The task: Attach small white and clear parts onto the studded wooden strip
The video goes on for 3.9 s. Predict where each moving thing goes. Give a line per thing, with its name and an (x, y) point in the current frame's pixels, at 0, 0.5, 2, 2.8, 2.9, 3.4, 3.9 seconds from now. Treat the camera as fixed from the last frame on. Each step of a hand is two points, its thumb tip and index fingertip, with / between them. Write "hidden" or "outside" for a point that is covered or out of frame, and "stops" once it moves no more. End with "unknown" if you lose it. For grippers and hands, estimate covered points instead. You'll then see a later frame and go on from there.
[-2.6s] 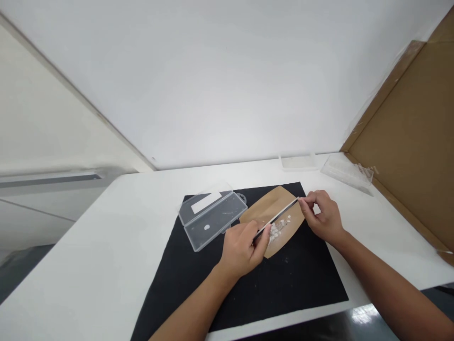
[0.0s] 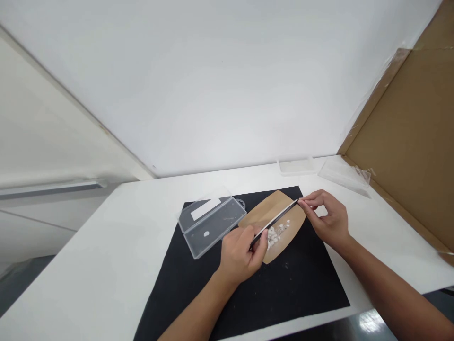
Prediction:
small clear nail tip: (299, 200) (298, 202) (287, 214) (295, 204) (289, 212) (288, 213) (284, 217)
right hand: (302, 204)/(307, 209) (301, 204)/(309, 211) (291, 214)/(296, 221) (296, 207)/(301, 213) (291, 213)/(296, 219) (291, 214)/(296, 220) (289, 215)/(294, 222)

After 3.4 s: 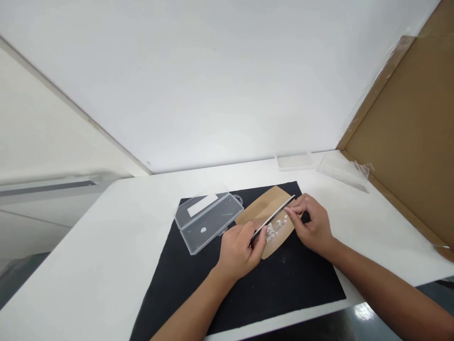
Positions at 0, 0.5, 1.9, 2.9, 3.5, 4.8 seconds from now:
small clear nail tip: (286, 208) (282, 213) (281, 216) (278, 217) (285, 207) (276, 220)
right hand: (289, 209)/(294, 215) (287, 211)/(292, 218) (286, 216)/(292, 223) (283, 215)/(288, 222) (288, 209)/(293, 216) (280, 218)/(286, 224)

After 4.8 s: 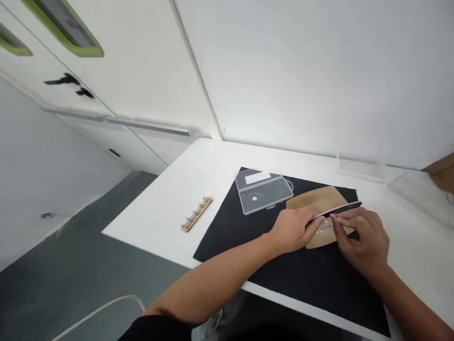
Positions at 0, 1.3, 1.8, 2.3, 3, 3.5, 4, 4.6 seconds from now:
black curved nail file: (333, 211) (330, 211) (325, 210) (326, 210) (327, 211) (327, 211) (327, 210) (312, 203)
small clear nail tip: (332, 216) (342, 209) (337, 210) (341, 208) (344, 208) (342, 208) (341, 209) (346, 206)
left hand: (323, 220)/(315, 223) (322, 221)/(316, 225) (321, 219)/(314, 225) (320, 218)/(314, 223) (321, 218)/(316, 222) (321, 219)/(316, 223) (319, 218)/(316, 221) (307, 203)/(309, 197)
right hand: (337, 216)/(345, 225) (341, 211)/(348, 221) (338, 212)/(346, 223) (343, 210)/(351, 220) (345, 210)/(353, 220) (344, 210)/(351, 220) (344, 210)/(351, 219) (348, 207)/(355, 215)

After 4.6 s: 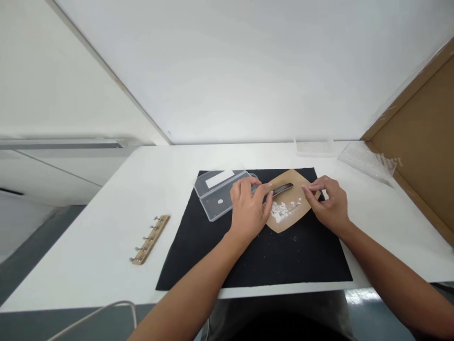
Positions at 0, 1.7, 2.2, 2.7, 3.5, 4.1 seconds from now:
black curved nail file: (276, 191) (279, 176) stops
studded wooden strip: (150, 240) (150, 240) (150, 240) (148, 242) (296, 256) (291, 216)
small clear nail tip: (303, 187) (305, 183) (304, 184) (311, 180) (313, 179) (289, 210)
right hand: (305, 187)/(312, 193) (308, 185)/(311, 187) (309, 185)/(311, 186) (314, 181)/(315, 180) (318, 182)/(321, 186) (294, 210)/(296, 215)

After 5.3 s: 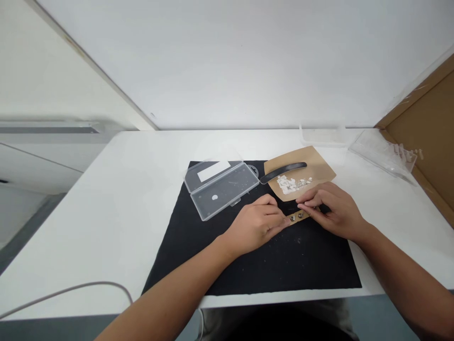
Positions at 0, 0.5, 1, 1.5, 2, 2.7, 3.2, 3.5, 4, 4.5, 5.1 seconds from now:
small clear nail tip: (298, 206) (301, 208) (305, 214) (300, 212) (302, 212) (301, 211) (303, 210) (303, 211) (302, 209) (314, 201) (316, 192)
left hand: (290, 225)/(288, 227) (288, 223)/(289, 220) (287, 223)/(290, 216) (289, 225)/(302, 219) (294, 223)/(292, 226) (295, 219)/(293, 222) (296, 220)/(296, 217) (298, 223)/(298, 221) stops
right hand: (303, 206)/(310, 209) (310, 209)/(313, 211) (308, 214)/(313, 219) (306, 213)/(312, 215) (304, 214)/(309, 214) (303, 212)/(307, 213) (305, 210)/(309, 211) (303, 210)/(308, 211) (304, 210)/(311, 210) (315, 203)/(322, 207) (317, 194)/(322, 196)

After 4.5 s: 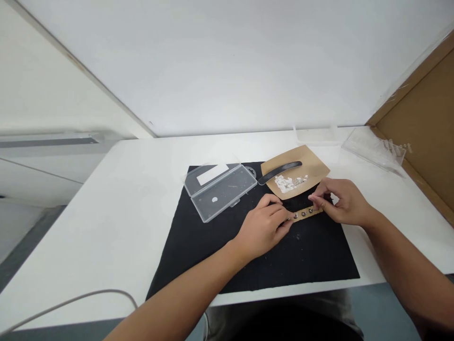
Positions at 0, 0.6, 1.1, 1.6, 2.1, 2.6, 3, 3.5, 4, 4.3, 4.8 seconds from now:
studded wooden strip: (303, 214) (303, 213) (303, 214) (303, 214) (302, 213) (296, 216) stops
small clear nail tip: (309, 197) (311, 189) (310, 188) (310, 189) (307, 195) (292, 222) stops
right hand: (310, 199)/(317, 203) (311, 190)/(317, 192) (310, 191)/(316, 192) (310, 194)/(317, 192) (309, 198)/(314, 198) (296, 220)/(308, 223) (293, 224)/(304, 227) (293, 230)/(301, 229) (293, 227)/(300, 228) (293, 227)/(300, 229) (297, 221)/(305, 226)

